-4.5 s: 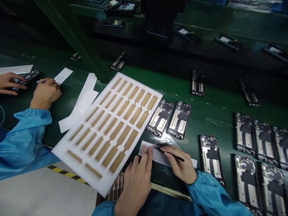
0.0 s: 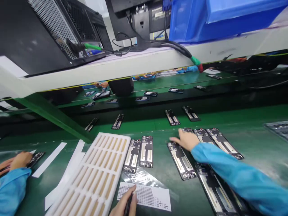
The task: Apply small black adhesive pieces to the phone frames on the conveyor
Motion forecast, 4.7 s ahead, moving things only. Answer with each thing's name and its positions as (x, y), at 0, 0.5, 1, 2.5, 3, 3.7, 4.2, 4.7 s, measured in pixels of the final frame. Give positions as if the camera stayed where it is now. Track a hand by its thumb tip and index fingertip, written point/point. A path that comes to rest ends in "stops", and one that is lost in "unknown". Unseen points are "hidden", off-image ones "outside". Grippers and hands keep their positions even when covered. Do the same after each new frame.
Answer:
black tweezers: hidden hidden hidden hidden hidden (171, 214) outside outside
phone frame: (172, 117) hidden hidden (162, 156) stops
phone frame: (118, 121) (118, 121) (118, 121) (119, 125) (139, 146) (186, 196) stops
bunch of small black plastic parts: hidden hidden (167, 211) outside outside outside outside outside

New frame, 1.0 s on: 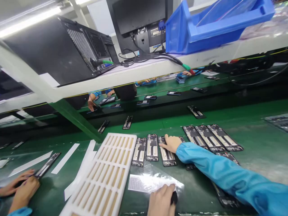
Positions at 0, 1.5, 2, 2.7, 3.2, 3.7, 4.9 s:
black tweezers: hidden hidden hidden (177, 198) (180, 198) (169, 195) (177, 170)
phone frame: (128, 122) (127, 125) (146, 142) (191, 184) stops
bunch of small black plastic parts: (174, 198) (130, 210) (136, 213) (141, 213) (145, 214) (150, 207) (122, 204)
left hand: (170, 202)/(175, 186) (128, 193)/(125, 186) (137, 202)/(140, 201) outside/(157, 207) (146, 206)/(152, 204) (142, 192)/(155, 196) (125, 196)/(126, 192)

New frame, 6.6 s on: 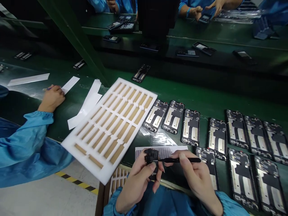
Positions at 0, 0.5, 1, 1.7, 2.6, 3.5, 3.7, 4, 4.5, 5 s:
black tweezers: (180, 160) (187, 166) (189, 148) (159, 151) (152, 146) (223, 160) (218, 162) (217, 163) (222, 172) hidden
white sheet of black adhesive dots: (162, 154) (162, 154) (162, 154) (163, 155) (161, 155) (155, 152) stops
phone frame: (207, 169) (207, 169) (207, 169) (207, 169) (207, 169) (207, 169) (207, 169) (207, 169) (207, 169) (211, 177)
bunch of small black plastic parts: (152, 159) (157, 161) (137, 157) hidden hidden (184, 170) (186, 176) (189, 180) hidden hidden
left hand: (156, 161)/(159, 158) (160, 166)/(166, 164) (139, 161)/(138, 147) (134, 167)/(143, 152) (130, 168)/(142, 153) (181, 174)/(187, 164) (180, 177)/(190, 167) (180, 179)/(193, 170) (186, 184)/(198, 177) (208, 210)/(216, 202)
right hand: (179, 155)/(168, 156) (186, 159)/(175, 163) (187, 145)/(176, 145) (160, 148)/(154, 150) (148, 146)/(141, 146) (224, 157)/(212, 152) (221, 159)/(208, 156) (218, 159)/(205, 156) (224, 175)/(215, 168) (228, 214)/outside

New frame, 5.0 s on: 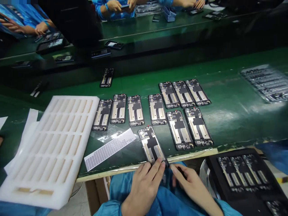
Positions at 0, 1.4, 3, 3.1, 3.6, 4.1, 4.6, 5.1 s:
phone frame: (152, 146) (154, 146) hidden hidden (159, 68) stops
phone frame: (107, 77) (107, 77) (107, 77) (107, 77) (113, 82) (126, 91) (139, 142) (139, 142)
bunch of small black plastic parts: hidden (142, 176) hidden hidden hidden (94, 172) (107, 173) (103, 176)
left hand: (157, 173)/(164, 163) (151, 170)/(152, 175) unknown

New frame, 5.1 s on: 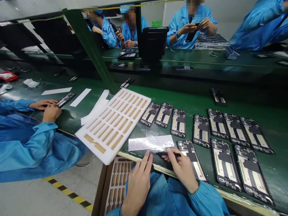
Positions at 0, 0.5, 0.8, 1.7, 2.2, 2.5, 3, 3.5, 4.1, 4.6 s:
black tweezers: (167, 154) (179, 154) (172, 153) (155, 141) (148, 137) (147, 139) (143, 133) (167, 139) (199, 145) (195, 136)
bunch of small black plastic parts: (143, 158) (143, 157) (149, 156) (129, 151) hidden hidden hidden hidden hidden hidden
left hand: (144, 169)/(152, 156) (145, 156)/(149, 152) (151, 153)/(157, 150) (131, 147)/(133, 144) (129, 158)/(134, 142) (128, 157)/(135, 141) (128, 157)/(135, 141) (142, 152)/(148, 138) (165, 157)/(178, 144) (168, 156)/(178, 144)
right hand: (167, 150)/(164, 153) (180, 150)/(172, 151) (173, 148)/(166, 149) unknown

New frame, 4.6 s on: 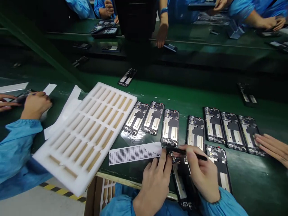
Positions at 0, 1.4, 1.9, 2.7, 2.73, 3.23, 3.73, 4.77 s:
black tweezers: (189, 153) (161, 160) (176, 173) hidden hidden hidden hidden hidden
phone frame: (184, 180) (184, 180) (184, 180) (172, 166) (172, 166) (170, 164) (168, 164) (197, 141)
bunch of small black plastic parts: hidden (136, 163) (147, 169) outside outside outside (184, 215) hidden
left hand: (157, 173)/(169, 156) (138, 165)/(142, 165) (148, 169)/(155, 169) (186, 205)/(189, 199) (185, 205)/(188, 199) (180, 202)/(191, 201) (182, 204)/(190, 200) (173, 215)/(178, 207)
right hand: (185, 150)/(176, 149) (161, 155)/(153, 160) (175, 170)/(165, 172) (195, 201)/outside (194, 201)/outside (189, 194)/outside (191, 195)/(176, 214) (218, 171)/(203, 174)

